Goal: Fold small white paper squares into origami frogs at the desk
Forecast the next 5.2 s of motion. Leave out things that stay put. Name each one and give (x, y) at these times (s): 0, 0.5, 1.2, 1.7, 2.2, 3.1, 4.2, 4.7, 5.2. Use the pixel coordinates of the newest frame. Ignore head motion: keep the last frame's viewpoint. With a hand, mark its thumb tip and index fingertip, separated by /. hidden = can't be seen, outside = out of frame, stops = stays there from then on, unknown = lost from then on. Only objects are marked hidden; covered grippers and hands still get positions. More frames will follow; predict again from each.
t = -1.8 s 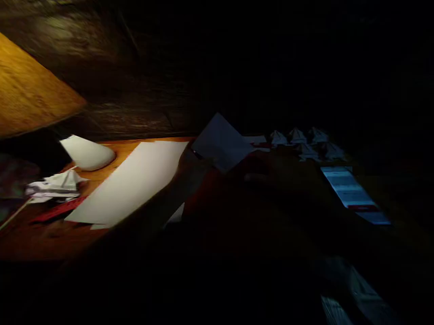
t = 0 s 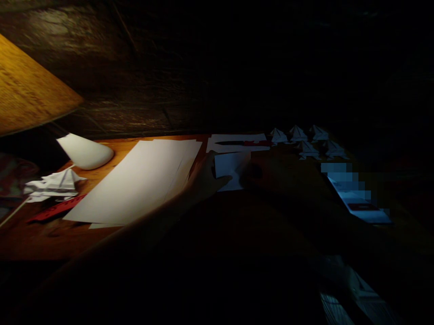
small white paper square: (232, 171) (232, 171) (234, 172) (236, 172) (235, 173) (232, 180) stops
left hand: (230, 178)/(223, 161) (229, 180)/(223, 154) (227, 186)/(233, 160) (227, 183)/(232, 162) (227, 183)/(232, 166) (220, 191)/(229, 174) (226, 184)/(227, 187) stops
right hand: (247, 178)/(245, 172) (246, 181)/(247, 176) (244, 181)/(245, 176) (244, 182)/(244, 177) (243, 180)/(248, 183) (247, 187)/(245, 185) (248, 185)/(240, 187) (248, 185)/(236, 186) (249, 184)/(236, 187)

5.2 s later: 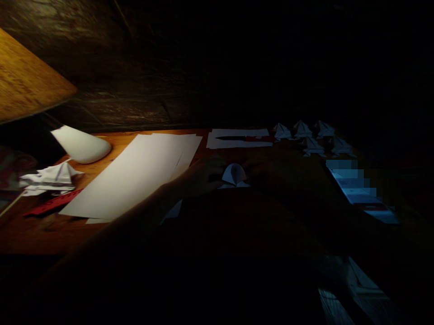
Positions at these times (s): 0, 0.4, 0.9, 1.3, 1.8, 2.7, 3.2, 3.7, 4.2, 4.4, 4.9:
left hand: (227, 182)/(229, 183) (228, 182)/(232, 184) (225, 183)/(233, 185) (225, 183)/(233, 183) (214, 180)/(222, 185) (211, 179)/(226, 184) (218, 180)/(232, 188) stops

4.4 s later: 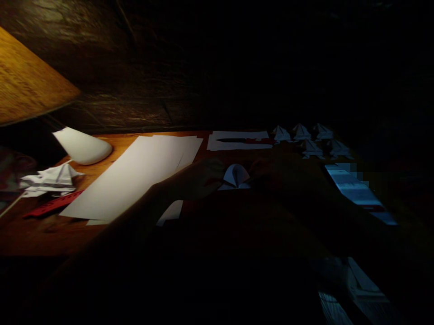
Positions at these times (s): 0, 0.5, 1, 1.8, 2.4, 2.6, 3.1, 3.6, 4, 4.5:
left hand: (220, 183)/(231, 186) (220, 183)/(230, 187) (218, 182)/(231, 167) (220, 182)/(237, 173) (223, 184)/(237, 175) (224, 185)/(236, 178) (225, 185)/(240, 175) (221, 184)/(239, 176) (226, 190)/(240, 178) (233, 189)/(239, 181)

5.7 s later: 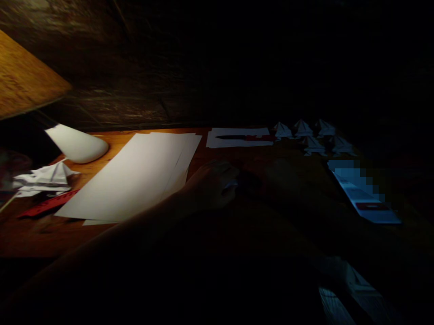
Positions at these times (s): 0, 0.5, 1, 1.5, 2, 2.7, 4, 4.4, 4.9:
left hand: (234, 186)/(235, 182) (235, 184)/(234, 181) (236, 185)/(238, 179) (238, 186)/(236, 180) (237, 186)/(240, 184) (225, 190)/(236, 186) (223, 190)/(243, 185) stops
right hand: (245, 185)/(243, 175) (245, 185)/(242, 174) (245, 181)/(240, 171) (247, 184)/(244, 177) (254, 184)/(242, 182) (258, 186)/(242, 188) (261, 183)/(248, 182) (260, 183)/(246, 186) (261, 185)/(246, 188)

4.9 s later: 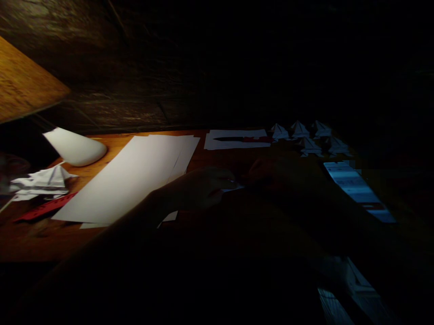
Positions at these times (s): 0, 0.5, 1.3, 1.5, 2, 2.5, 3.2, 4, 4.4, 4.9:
left hand: (220, 191)/(242, 189) (218, 192)/(241, 191) (224, 196)/(241, 188) (226, 196)/(240, 188) (228, 195)/(240, 188) (229, 196)/(241, 187) (229, 195)/(239, 190) (229, 195)/(241, 189) (228, 198)/(241, 189) (222, 194)/(230, 188)
right hand: (259, 186)/(244, 189) (260, 187)/(245, 191) (256, 175)/(243, 176) (254, 175)/(244, 175) (253, 179)/(242, 181) (257, 182)/(250, 186) (253, 185)/(233, 183) (251, 188)/(235, 180) (250, 188)/(232, 181) (243, 185)/(232, 181)

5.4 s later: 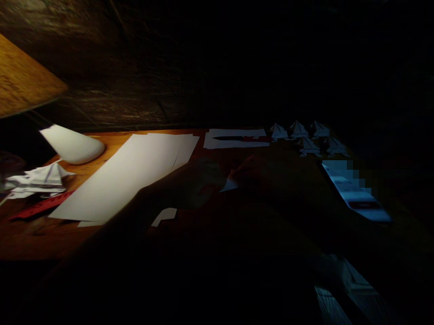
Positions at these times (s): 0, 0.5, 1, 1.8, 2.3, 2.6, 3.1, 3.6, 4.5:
left hand: (212, 188)/(219, 194) (219, 188)/(227, 190) (223, 189)/(233, 191) (219, 183)/(229, 179) (222, 185)/(234, 176) (223, 187)/(233, 176) (226, 190)/(234, 180) (230, 189)/(232, 181) (230, 185)/(233, 177)

